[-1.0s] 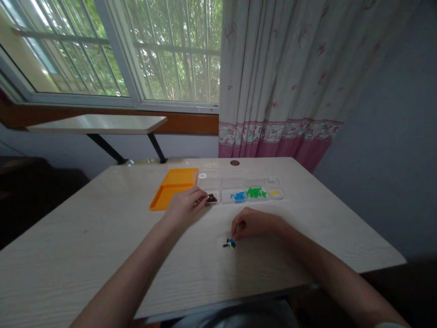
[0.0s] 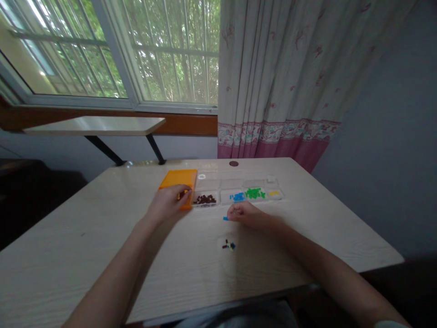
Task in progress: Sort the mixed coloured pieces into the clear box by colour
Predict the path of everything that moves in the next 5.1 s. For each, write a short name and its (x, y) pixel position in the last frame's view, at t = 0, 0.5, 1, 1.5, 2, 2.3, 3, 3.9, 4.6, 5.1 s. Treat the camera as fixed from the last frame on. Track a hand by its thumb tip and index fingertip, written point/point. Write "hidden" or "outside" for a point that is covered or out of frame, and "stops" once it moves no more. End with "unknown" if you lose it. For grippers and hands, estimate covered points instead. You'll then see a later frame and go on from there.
small blue brick: (225, 219) (224, 215) (226, 211) (243, 189) hidden hidden hidden hidden hidden hidden
small brown piece: (227, 241) (227, 241) (227, 241) (226, 241) (228, 232) (227, 216) (226, 213) (205, 191) hidden hidden
left hand: (190, 194)/(191, 192) (219, 217)/(221, 216) (220, 217)/(222, 215) (222, 239)/(230, 241) (224, 232)/(228, 235) (224, 215)/(225, 219) (224, 214)/(225, 215) (202, 195)/(204, 194) (206, 201)/(208, 200) (226, 217)/(226, 218)
right hand: (227, 219)/(230, 221) (227, 214)/(228, 217) (227, 216)/(227, 212) (244, 192)/(243, 188) (244, 193)/(242, 186) (233, 208)/(229, 205) (229, 214)/(228, 212) (231, 250)/(229, 244) (229, 239)/(227, 235) (225, 212)/(229, 216)

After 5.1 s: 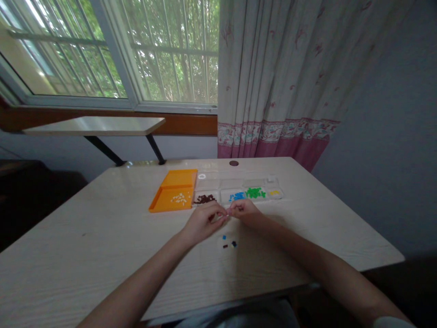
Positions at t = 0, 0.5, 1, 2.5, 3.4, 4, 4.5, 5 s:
small white piece: (228, 215) (226, 210) (221, 207) hidden hidden hidden hidden hidden
small dark brown piece: (234, 243) (234, 243) (233, 243) (231, 229) (226, 214) (209, 194) hidden hidden
small brown piece: (225, 246) (225, 246) (225, 246) (225, 246) (225, 246) (225, 246) (223, 247) (227, 213)
left hand: (226, 217)/(226, 217) (224, 212)/(225, 212) (218, 210)/(218, 209) (168, 195)/(169, 195) (223, 216)/(226, 215) (208, 199)/(210, 198) (205, 197)/(205, 193) (202, 197)/(206, 191)
right hand: (225, 211)/(230, 216) (225, 209)/(227, 214) (238, 248)/(237, 240) (236, 230)/(232, 230) (228, 216)/(228, 217) (228, 252)/(227, 242) (228, 248)/(225, 245) (229, 213)/(230, 215)

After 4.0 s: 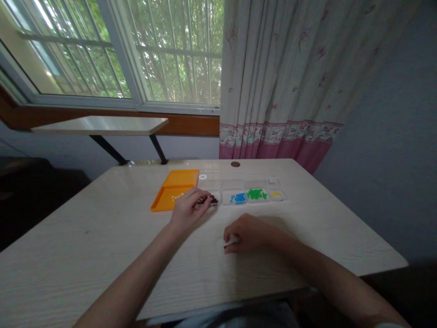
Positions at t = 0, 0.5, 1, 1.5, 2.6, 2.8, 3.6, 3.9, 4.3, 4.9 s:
small brown piece: (226, 247) (224, 247) (228, 214) (228, 214) (214, 196) hidden hidden hidden hidden hidden
small blue piece: (235, 245) (235, 245) (235, 245) (235, 245) (235, 236) (235, 228) (226, 210) (228, 212) (231, 208) (244, 191)
left hand: (209, 200)/(211, 198) (206, 197)/(207, 194) (203, 197)/(207, 191) (224, 216)/(227, 216) (211, 200)/(212, 199) (211, 197)/(211, 196) (223, 213)/(225, 211) (224, 215)/(226, 213) (225, 219)/(225, 215) (218, 241)/(223, 236)
right hand: (228, 253)/(227, 243) (228, 248)/(225, 246) (230, 214)/(231, 216) (229, 213)/(229, 216) (238, 242)/(235, 235) (238, 230)/(236, 227) (229, 210)/(229, 209) (231, 215)/(228, 210) (234, 211)/(231, 207) (245, 195)/(243, 190)

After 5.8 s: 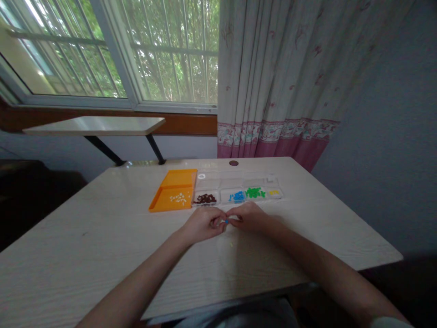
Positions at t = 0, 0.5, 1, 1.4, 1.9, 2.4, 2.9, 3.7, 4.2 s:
small blue piece: (227, 221) (228, 213) (241, 195) (243, 190) hidden hidden hidden hidden hidden
small cream piece: (231, 244) (231, 244) (231, 233) (232, 224) (225, 209) (227, 210) (226, 210) (205, 190) hidden
left hand: (220, 225)/(225, 223) (221, 219)/(223, 218) (229, 246)/(234, 247) (230, 225)/(233, 225) (227, 211)/(222, 208) (227, 214)/(225, 212) (225, 212)/(224, 211) (204, 194)/(202, 192) (167, 194)/(166, 194)
right hand: (230, 220)/(227, 218) (231, 216)/(228, 212) (242, 198)/(239, 194) (243, 193)/(242, 188) (231, 211)/(226, 208) (230, 210)/(229, 210) (230, 212)/(228, 211) stops

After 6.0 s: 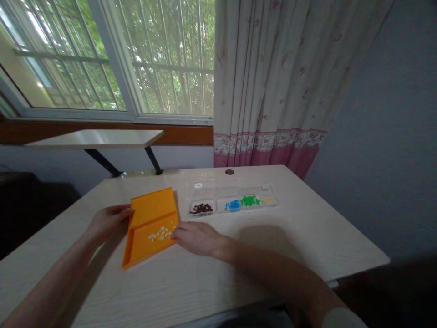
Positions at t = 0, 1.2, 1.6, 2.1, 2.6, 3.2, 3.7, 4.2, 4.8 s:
orange plastic case: (153, 226) (204, 251) (224, 250) (226, 234) (279, 176) (284, 177) (279, 174) (275, 171) (279, 172)
left hand: (135, 210)/(134, 209) (186, 280)/(196, 241) (205, 290)/(214, 242) (213, 259)/(217, 226) (201, 198)/(193, 181) (191, 209)/(182, 191) (192, 215)/(185, 191) (194, 215)/(187, 191) (190, 223)/(185, 193)
right hand: (179, 241)/(172, 240) (228, 272)/(220, 246) (246, 272)/(236, 250) (250, 238)/(247, 217) (295, 181)/(293, 176) (296, 177)/(295, 177) (281, 178)/(281, 175) (281, 168)/(280, 167) (201, 196)/(200, 186)

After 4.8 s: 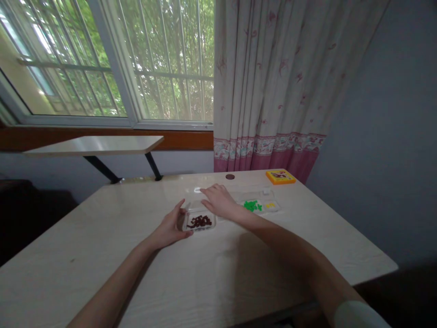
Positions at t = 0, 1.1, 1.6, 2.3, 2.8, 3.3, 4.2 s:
clear box of brown pieces: (200, 220) (196, 222) (203, 216) (295, 188) (290, 189) stops
clear box of blue pieces: (231, 209) (231, 209) (231, 209) (231, 209) (230, 210) (228, 213) (229, 230)
left hand: (190, 230)/(185, 199) (190, 232)/(190, 211) (198, 228)/(193, 207) (206, 234)/(206, 210) (219, 220)/(211, 193) (221, 224)/(215, 197) (219, 233)/(217, 221)
right hand: (202, 202)/(200, 191) (202, 228)/(200, 226) (214, 214)/(220, 202) (304, 188)/(302, 186) (298, 187)/(300, 189) (295, 179)/(295, 178) (239, 231)/(235, 230)

